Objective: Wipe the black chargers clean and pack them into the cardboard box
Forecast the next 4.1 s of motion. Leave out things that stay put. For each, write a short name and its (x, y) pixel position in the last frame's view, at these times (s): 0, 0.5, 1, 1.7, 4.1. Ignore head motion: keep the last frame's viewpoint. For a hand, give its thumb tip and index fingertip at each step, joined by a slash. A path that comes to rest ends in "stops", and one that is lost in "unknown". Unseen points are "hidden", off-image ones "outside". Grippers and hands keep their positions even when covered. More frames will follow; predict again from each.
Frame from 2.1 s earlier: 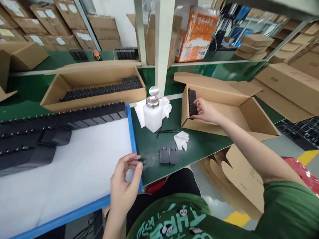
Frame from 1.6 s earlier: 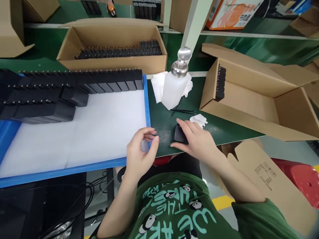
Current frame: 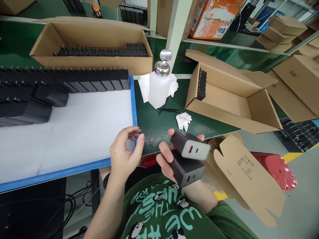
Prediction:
pair of black chargers: (189, 158) (167, 169) (157, 157) (224, 79) (211, 81)
left hand: (141, 135)/(139, 129) (158, 166)/(167, 151) (156, 187)/(149, 139) (140, 136)/(136, 125) unknown
right hand: (203, 135)/(172, 134) (181, 191)/(163, 149) (155, 181)/(164, 129) (219, 86)/(226, 73) (247, 75)/(245, 79)

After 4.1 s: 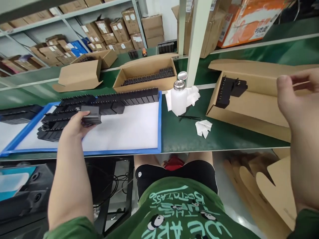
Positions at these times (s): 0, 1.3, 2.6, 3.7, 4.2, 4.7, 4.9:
white wiping cloth: (203, 128) (203, 128) (214, 128) (176, 86) (182, 82) (197, 116) (194, 116)
row of black chargers: hidden (182, 136) (178, 136) (175, 136) (178, 137) (180, 137) (180, 136)
right hand: (273, 78)/(278, 82) (189, 151)/(192, 128) (209, 127)/(214, 127) (181, 85)/(178, 93) (188, 82)/(181, 83) (199, 118)/(199, 113) (197, 117)/(196, 113)

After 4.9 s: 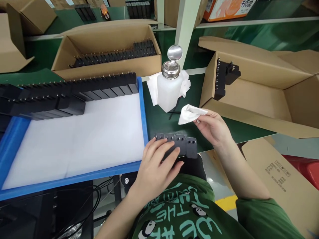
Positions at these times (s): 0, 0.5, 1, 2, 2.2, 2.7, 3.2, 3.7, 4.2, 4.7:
white wiping cloth: (190, 114) (156, 133) (164, 133) (177, 133) (186, 134) (200, 139) (192, 135) (178, 127) (177, 134) (157, 125)
left hand: (179, 160)/(181, 151) (189, 159)/(191, 150) (186, 155)/(191, 149) (185, 153)/(191, 149) (185, 153)/(191, 150) (193, 160)/(197, 154) (194, 159)/(197, 155) (194, 160)/(196, 154) (192, 157)/(195, 153) (169, 155)/(141, 130)
right hand: (195, 116)/(194, 110) (166, 127)/(153, 135) (171, 130)/(161, 138) (191, 134)/(177, 138) (202, 135)/(186, 134) (213, 143)/(202, 138) (203, 140)/(192, 142) (189, 127)/(178, 133) (180, 129)/(177, 142) (165, 121)/(156, 130)

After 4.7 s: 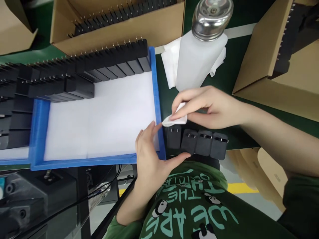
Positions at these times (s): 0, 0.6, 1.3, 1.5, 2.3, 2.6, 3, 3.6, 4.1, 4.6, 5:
white wiping cloth: (175, 118) (171, 126) (246, 123) (206, 147) (169, 137) (167, 151) (167, 140) (168, 153) (212, 156) (182, 154) (185, 158)
row of black chargers: (197, 142) (195, 143) (195, 144) (188, 144) (193, 142) (193, 143) (194, 143) (193, 144) (195, 144) stops
left hand: (187, 153)/(154, 123) (192, 154)/(193, 149) (182, 160)/(173, 118) (181, 158)/(190, 112) (174, 145)/(186, 110) (168, 141)/(185, 110) (172, 143)/(184, 112) (170, 143)/(185, 113) (186, 158)/(198, 120) (185, 150)/(198, 123) (185, 151)/(197, 120)
right hand: (187, 112)/(174, 124) (179, 125)/(171, 135) (264, 130)/(273, 117) (214, 164)/(202, 154) (176, 148)/(166, 136) (175, 164)/(163, 152) (172, 148)/(166, 137) (170, 164)/(160, 154) (226, 163)/(219, 153) (187, 165)/(177, 158) (193, 153)/(186, 147)

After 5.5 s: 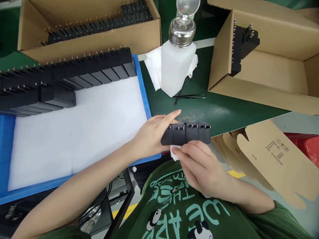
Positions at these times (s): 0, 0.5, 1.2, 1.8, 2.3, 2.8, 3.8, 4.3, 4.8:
white wiping cloth: (175, 152) (228, 153) (232, 165) (216, 167) (211, 178) (217, 171) (273, 93) (180, 20) (217, 8)
left hand: (178, 144)/(183, 112) (185, 150)/(190, 107) (220, 168)/(223, 167) (207, 161)/(210, 159) (203, 179)/(206, 170) (202, 183)/(206, 172) (166, 109)/(171, 105) (157, 99)/(159, 102) (190, 149)/(190, 118)
right hand: (184, 157)/(173, 153) (243, 136)/(237, 140) (245, 148)/(235, 155) (246, 164)/(240, 148) (218, 180)/(217, 181) (217, 171)/(218, 168) (267, 96)/(269, 89) (189, 22)/(180, 42) (256, 1)/(207, 24)

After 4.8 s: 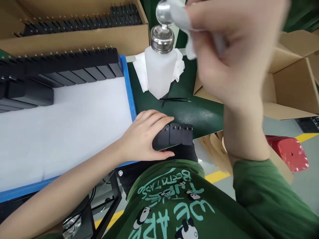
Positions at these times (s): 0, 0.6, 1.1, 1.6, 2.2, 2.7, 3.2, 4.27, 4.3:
white wiping cloth: (184, 23) (198, 146) (182, 144) (187, 127) (186, 147) (201, 137) (196, 138) stops
row of black chargers: (171, 135) (173, 136) (173, 135) (170, 136) (173, 135) (172, 136) (173, 136) (180, 136) (180, 136)
left hand: (172, 150)/(173, 121) (173, 144)/(175, 124) (172, 142)/(174, 124) (172, 143)/(173, 124) (171, 142)/(173, 124) (171, 142)/(176, 123) (171, 143)/(176, 122) (165, 149)/(158, 107) (164, 151)/(155, 109)
right hand: (211, 22)/(180, 35) (200, 149)/(191, 145) (185, 149)/(179, 153) (187, 135)/(177, 122) (194, 158)/(179, 145) (201, 134)/(200, 133) (194, 134)/(193, 136) stops

